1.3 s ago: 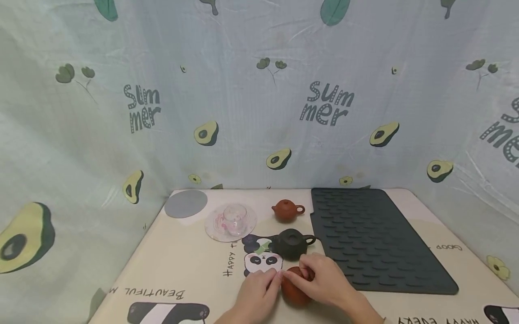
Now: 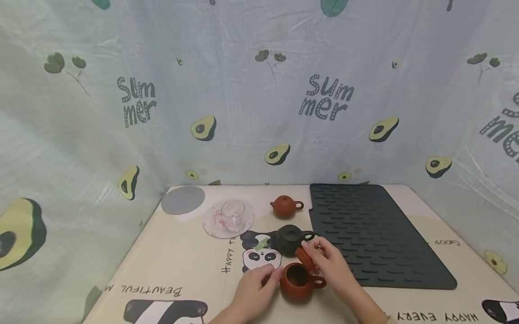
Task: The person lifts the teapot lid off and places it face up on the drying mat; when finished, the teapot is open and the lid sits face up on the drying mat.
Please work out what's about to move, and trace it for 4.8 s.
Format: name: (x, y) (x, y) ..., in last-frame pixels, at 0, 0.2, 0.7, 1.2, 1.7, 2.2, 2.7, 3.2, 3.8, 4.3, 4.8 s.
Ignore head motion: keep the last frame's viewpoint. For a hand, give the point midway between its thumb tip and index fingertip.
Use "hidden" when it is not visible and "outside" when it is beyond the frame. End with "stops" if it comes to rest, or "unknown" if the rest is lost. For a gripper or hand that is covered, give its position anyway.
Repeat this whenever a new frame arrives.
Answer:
red clay teapot lid: (306, 259) (305, 253) (311, 248) (314, 249) (321, 245) (326, 245) (330, 243) (334, 241) (342, 238) (345, 237) (347, 237)
right hand: (301, 247) (301, 240) (306, 235) (304, 238) (307, 245) (311, 246) (316, 243) (323, 239) (332, 235) (334, 234) (337, 234)

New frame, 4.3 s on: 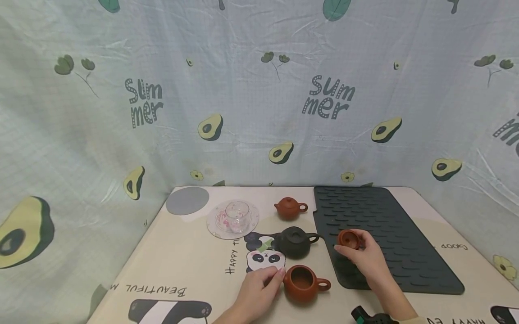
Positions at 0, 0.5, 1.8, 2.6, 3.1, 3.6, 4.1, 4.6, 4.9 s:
red clay teapot lid: (349, 240) (351, 240) (379, 235) (397, 240) (402, 241) (405, 239) stops
right hand: (339, 237) (341, 237) (374, 232) (394, 238) (399, 240) (402, 237) (403, 236) (408, 237) (408, 238)

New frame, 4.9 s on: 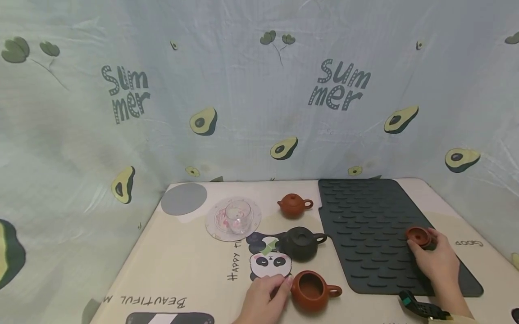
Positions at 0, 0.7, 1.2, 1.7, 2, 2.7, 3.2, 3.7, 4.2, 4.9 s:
left hand: (285, 288) (286, 287) (286, 288) (287, 288) (287, 288) (285, 289) (285, 288) (285, 284) (279, 271) (280, 253)
right hand: (421, 236) (421, 235) (422, 235) (426, 236) (424, 236) (425, 237) (423, 236) (421, 231) (373, 224) (329, 208)

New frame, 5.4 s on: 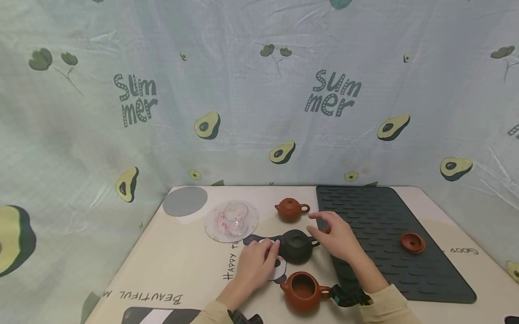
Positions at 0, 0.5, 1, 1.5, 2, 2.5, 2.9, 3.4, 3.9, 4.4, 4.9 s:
right hand: (305, 223) (296, 232) (295, 236) (295, 236) (296, 234) (296, 233) (296, 233) (295, 230) (297, 227) (297, 229) (294, 237)

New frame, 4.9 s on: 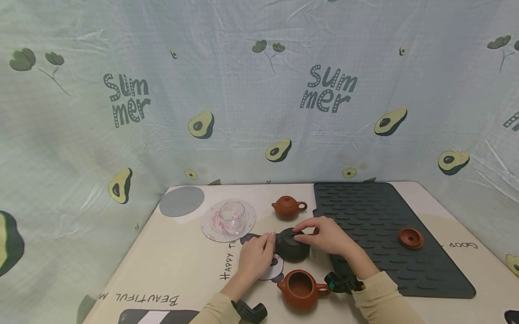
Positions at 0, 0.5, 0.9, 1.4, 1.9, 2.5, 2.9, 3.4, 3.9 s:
black teapot lid: (292, 236) (292, 235) (292, 235) (293, 235) (295, 232) (297, 227) (299, 222) stops
right hand: (291, 235) (290, 235) (291, 235) (292, 235) (295, 231) (297, 224) (298, 220) stops

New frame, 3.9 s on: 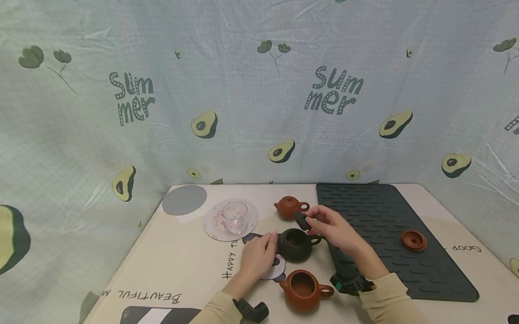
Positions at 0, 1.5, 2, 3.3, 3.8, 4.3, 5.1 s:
black teapot lid: (302, 221) (311, 210) (312, 211) (311, 214) (315, 209) stops
right hand: (302, 218) (308, 203) (310, 204) (307, 205) (305, 209) stops

